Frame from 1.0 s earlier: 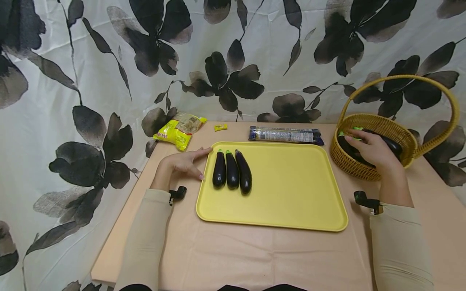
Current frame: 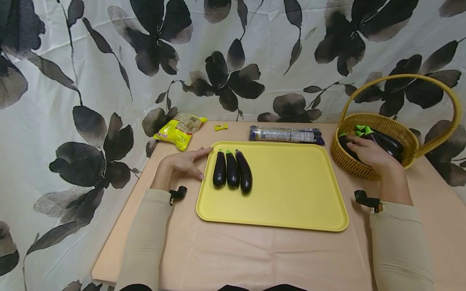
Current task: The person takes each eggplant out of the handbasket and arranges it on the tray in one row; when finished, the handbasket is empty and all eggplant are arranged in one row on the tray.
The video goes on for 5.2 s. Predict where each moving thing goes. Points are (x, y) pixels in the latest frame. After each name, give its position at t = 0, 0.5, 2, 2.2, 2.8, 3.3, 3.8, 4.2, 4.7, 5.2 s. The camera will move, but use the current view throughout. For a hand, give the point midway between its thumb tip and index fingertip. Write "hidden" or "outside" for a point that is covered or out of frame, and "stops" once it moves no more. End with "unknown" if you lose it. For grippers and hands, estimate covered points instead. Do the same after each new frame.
dark purple eggplant: (348, 147) (348, 146) (349, 141) (349, 140) (356, 135) (347, 132) (323, 135) (301, 143) (286, 157) (275, 165)

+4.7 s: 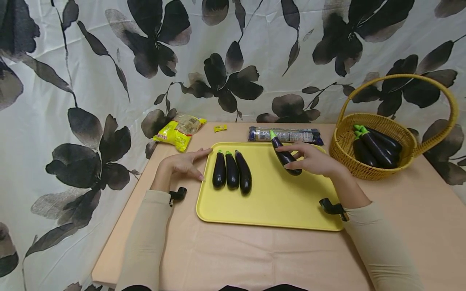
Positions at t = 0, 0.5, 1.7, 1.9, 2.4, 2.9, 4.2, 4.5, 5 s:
dark purple eggplant: (285, 156) (274, 164) (261, 167) (260, 169) (258, 171) stops
right hand: (281, 159) (268, 168) (254, 170) (254, 169) (253, 168) (257, 162) (315, 125) (331, 122) (347, 125)

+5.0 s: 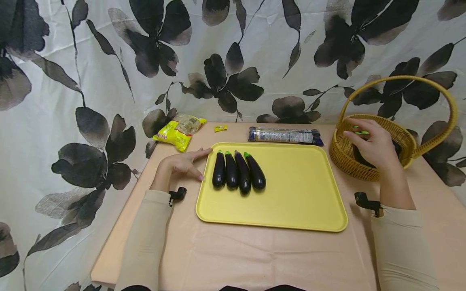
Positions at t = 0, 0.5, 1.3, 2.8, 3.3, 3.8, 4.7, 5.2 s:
dark purple eggplant: (376, 149) (376, 149) (373, 146) (366, 150) (360, 145) (360, 139) (325, 140) (304, 147)
right hand: (347, 125) (359, 132) (359, 144) (357, 148) (361, 138) (362, 131) (328, 134) (304, 140)

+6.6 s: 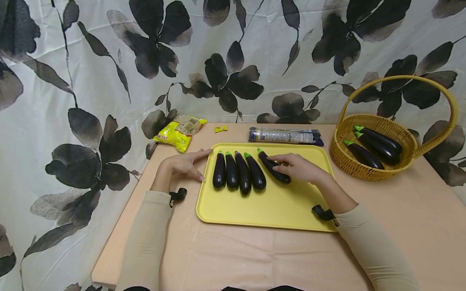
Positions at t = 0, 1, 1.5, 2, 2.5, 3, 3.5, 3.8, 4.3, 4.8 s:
right hand: (269, 163) (268, 166) (267, 166) (271, 161) (289, 143) (307, 134) (333, 126) (349, 127) (361, 139) (363, 144)

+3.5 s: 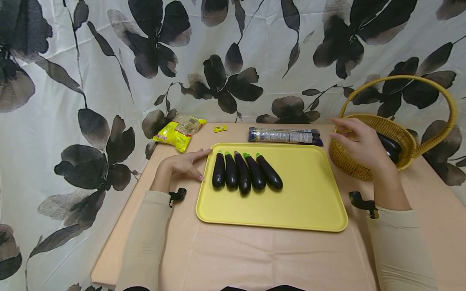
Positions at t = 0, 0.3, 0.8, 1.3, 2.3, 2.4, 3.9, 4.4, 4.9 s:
dark purple eggplant: (363, 156) (363, 156) (363, 156) (363, 155) (365, 150) (364, 148) (337, 134) (311, 146) (295, 157)
right hand: (332, 126) (348, 128) (360, 139) (362, 144) (364, 144) (365, 143) (340, 126) (309, 137) (290, 148)

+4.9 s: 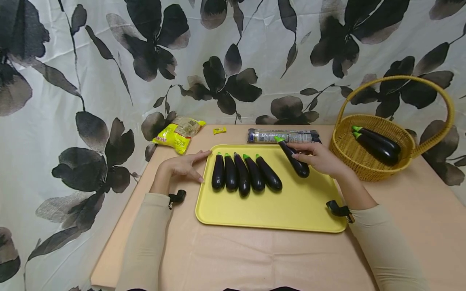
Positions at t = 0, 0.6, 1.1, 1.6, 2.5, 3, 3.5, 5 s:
dark purple eggplant: (294, 159) (287, 169) (286, 173) stops
right hand: (290, 150) (280, 161) (278, 164) (277, 164) (279, 162) (298, 142) (334, 123) (367, 137)

